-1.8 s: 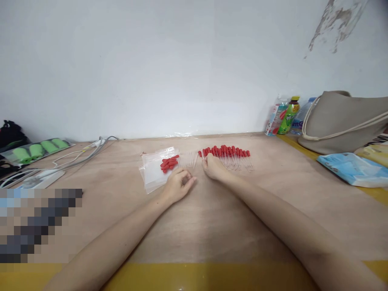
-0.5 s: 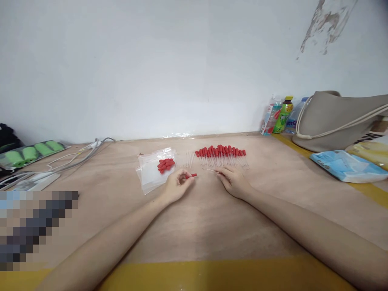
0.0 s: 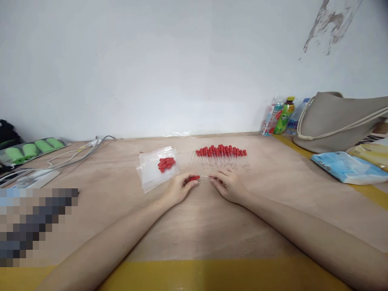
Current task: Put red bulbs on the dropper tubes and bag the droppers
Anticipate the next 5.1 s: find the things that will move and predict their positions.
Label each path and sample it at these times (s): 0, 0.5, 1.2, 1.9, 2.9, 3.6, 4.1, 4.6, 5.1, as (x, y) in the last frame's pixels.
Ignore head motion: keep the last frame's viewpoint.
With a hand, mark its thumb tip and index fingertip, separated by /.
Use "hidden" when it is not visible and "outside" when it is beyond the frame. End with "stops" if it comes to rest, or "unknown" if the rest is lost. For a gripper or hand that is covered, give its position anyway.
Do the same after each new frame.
red rubber bulb: (195, 178) (196, 184) (196, 189) (215, 158) (231, 151) hidden hidden hidden hidden
clear glass dropper tube: (208, 177) (206, 183) (205, 188) (221, 165) hidden hidden hidden hidden hidden
red rubber bulb: hidden hidden hidden hidden hidden hidden (161, 165) (173, 170) (195, 182)
clear glass dropper tube: hidden hidden hidden hidden hidden hidden (209, 171) (221, 174) (212, 179)
left hand: (197, 182)/(198, 177) (200, 185)/(202, 185) (202, 190)/(202, 190) (195, 185)/(196, 176) (195, 185)/(196, 184) (187, 175)/(186, 175) (165, 166)/(163, 167) (174, 173)/(177, 168) (198, 184)/(198, 185)
right hand: (213, 180)/(208, 178) (211, 183)/(205, 182) (208, 187)/(209, 190) (223, 167)/(219, 167) (230, 156)/(230, 157) (195, 161)/(198, 161) (213, 173)/(215, 174) (225, 176)/(224, 179) (218, 180)/(214, 180)

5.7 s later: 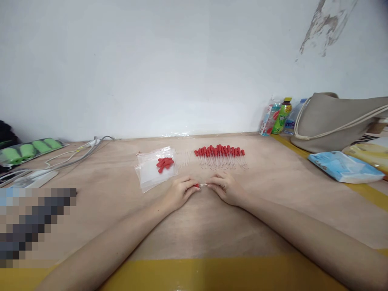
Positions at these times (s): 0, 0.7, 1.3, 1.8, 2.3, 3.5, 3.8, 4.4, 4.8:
red rubber bulb: (196, 186) (194, 186) (192, 187) (192, 189) (201, 176) (225, 152) hidden hidden hidden
clear glass dropper tube: (206, 185) (204, 185) (205, 186) (204, 187) (212, 178) hidden hidden hidden hidden
left hand: (199, 187)/(201, 187) (200, 188)/(200, 186) (199, 189)/(200, 189) (201, 191)/(201, 193) (197, 188)/(197, 176) (197, 187)/(198, 185) (182, 171)/(182, 168) (178, 163)/(179, 159) (179, 163)/(178, 157)
right hand: (210, 185)/(206, 186) (209, 186)/(206, 186) (210, 186)/(207, 188) (207, 187)/(209, 192) (217, 178)/(215, 181) (226, 159)/(225, 160) (195, 164)/(196, 167) (190, 162)/(191, 165) (198, 171)/(197, 173)

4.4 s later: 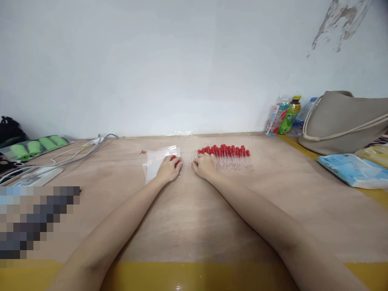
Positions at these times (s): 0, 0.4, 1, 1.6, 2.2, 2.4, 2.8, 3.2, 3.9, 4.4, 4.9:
red rubber bulb: hidden hidden hidden hidden hidden hidden (181, 159) (196, 179) (199, 183) (198, 188) (198, 189)
clear glass dropper tube: hidden (200, 169) (216, 182) (215, 179) (215, 175) (214, 175) (216, 173) (211, 177) (209, 183) (208, 186) (206, 188)
left hand: (181, 162)/(182, 159) (182, 162)/(181, 156) (197, 152)/(197, 152) (189, 154)/(190, 153) (181, 164)/(182, 167) (181, 163)/(181, 167) (181, 160)/(182, 160) (197, 181)/(200, 179) (200, 185)/(203, 185) (203, 190)/(204, 189) (203, 191)/(206, 189)
right hand: (193, 162)/(194, 165) (201, 171)/(200, 173) (219, 185)/(214, 185) (221, 183)/(215, 180) (219, 177)/(219, 181) (220, 177)/(220, 181) (222, 176)/(221, 177) (219, 181)/(211, 177) (216, 184)/(207, 183) (215, 185)/(210, 187) (209, 187)/(210, 190)

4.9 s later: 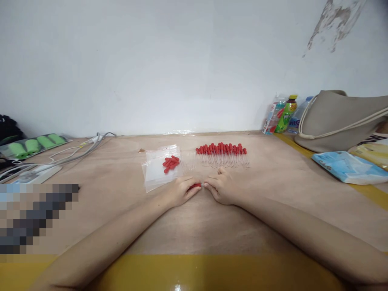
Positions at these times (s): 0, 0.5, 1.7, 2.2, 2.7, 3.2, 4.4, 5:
red rubber bulb: (196, 186) (201, 169) hidden hidden hidden hidden hidden hidden
clear glass dropper tube: (204, 185) (211, 171) hidden hidden hidden hidden hidden hidden
red rubber bulb: hidden hidden hidden (167, 166) (175, 161) (195, 177) (197, 187) (195, 185)
clear glass dropper tube: hidden hidden hidden (198, 156) (211, 175) (208, 178) (208, 186) (205, 185)
left hand: (200, 187)/(203, 186) (196, 183)/(196, 168) (185, 174)/(185, 174) (171, 169)/(170, 169) (176, 170)/(181, 165) (196, 179)/(199, 178) (202, 189)/(202, 188) (200, 186)/(201, 185)
right hand: (206, 183)/(208, 187) (213, 170)/(211, 172) (198, 159)/(200, 162) (199, 158)/(202, 161) (221, 177)/(217, 176) (218, 179)/(215, 180) (212, 185)/(213, 189) (210, 184)/(214, 189)

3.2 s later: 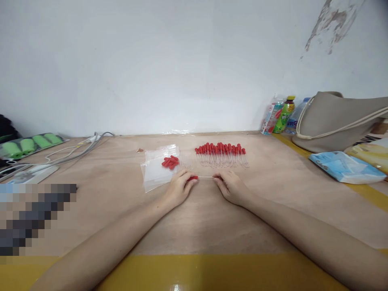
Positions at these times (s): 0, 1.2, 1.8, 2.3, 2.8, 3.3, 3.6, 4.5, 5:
red rubber bulb: (194, 177) (196, 187) (195, 185) (199, 149) hidden hidden hidden hidden hidden
clear glass dropper tube: (207, 178) (207, 186) (204, 185) (203, 156) hidden hidden hidden hidden hidden
red rubber bulb: hidden hidden hidden hidden hidden hidden (168, 162) (192, 181) (193, 178)
clear glass dropper tube: hidden hidden hidden hidden hidden hidden (191, 162) (209, 166) (211, 178)
left hand: (196, 179)/(198, 178) (201, 189)/(201, 188) (199, 186)/(201, 184) (194, 184)/(195, 184) (194, 184)/(195, 185) (187, 178)/(187, 177) (171, 163)/(172, 158) (187, 182)/(192, 177) (196, 180)/(197, 180)
right hand: (217, 179)/(214, 180) (212, 185)/(212, 188) (209, 184)/(214, 189) (204, 155)/(205, 162) (197, 154)/(201, 158) (194, 157)/(197, 160) (193, 159)/(195, 162) (215, 171)/(211, 169) (216, 181)/(216, 182)

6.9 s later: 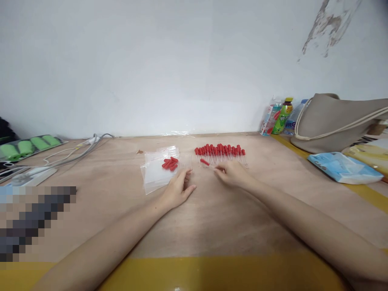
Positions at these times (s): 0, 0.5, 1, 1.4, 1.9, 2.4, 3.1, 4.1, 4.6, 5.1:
red rubber bulb: hidden hidden hidden (172, 166) (186, 174) (194, 180) (196, 184) (197, 189) (201, 151) hidden
clear glass dropper tube: hidden hidden hidden (190, 164) (210, 169) (210, 179) (207, 184) (205, 189) (206, 157) hidden
left hand: (195, 186)/(195, 174) (195, 187)/(196, 186) (195, 187)/(197, 185) (174, 168)/(173, 167) (184, 176)/(185, 175) (196, 181)/(198, 181) (199, 185)/(201, 185) (201, 191)/(202, 190) (193, 186)/(192, 186) (193, 187)/(193, 186)
right hand: (215, 169)/(217, 175) (203, 153)/(205, 158) (192, 160)/(196, 163) (190, 161)/(193, 164) (212, 170)/(211, 170) (215, 182)/(211, 181) (212, 187)/(208, 187) (208, 189)/(209, 194) (206, 156)/(208, 162) (200, 154)/(204, 157)

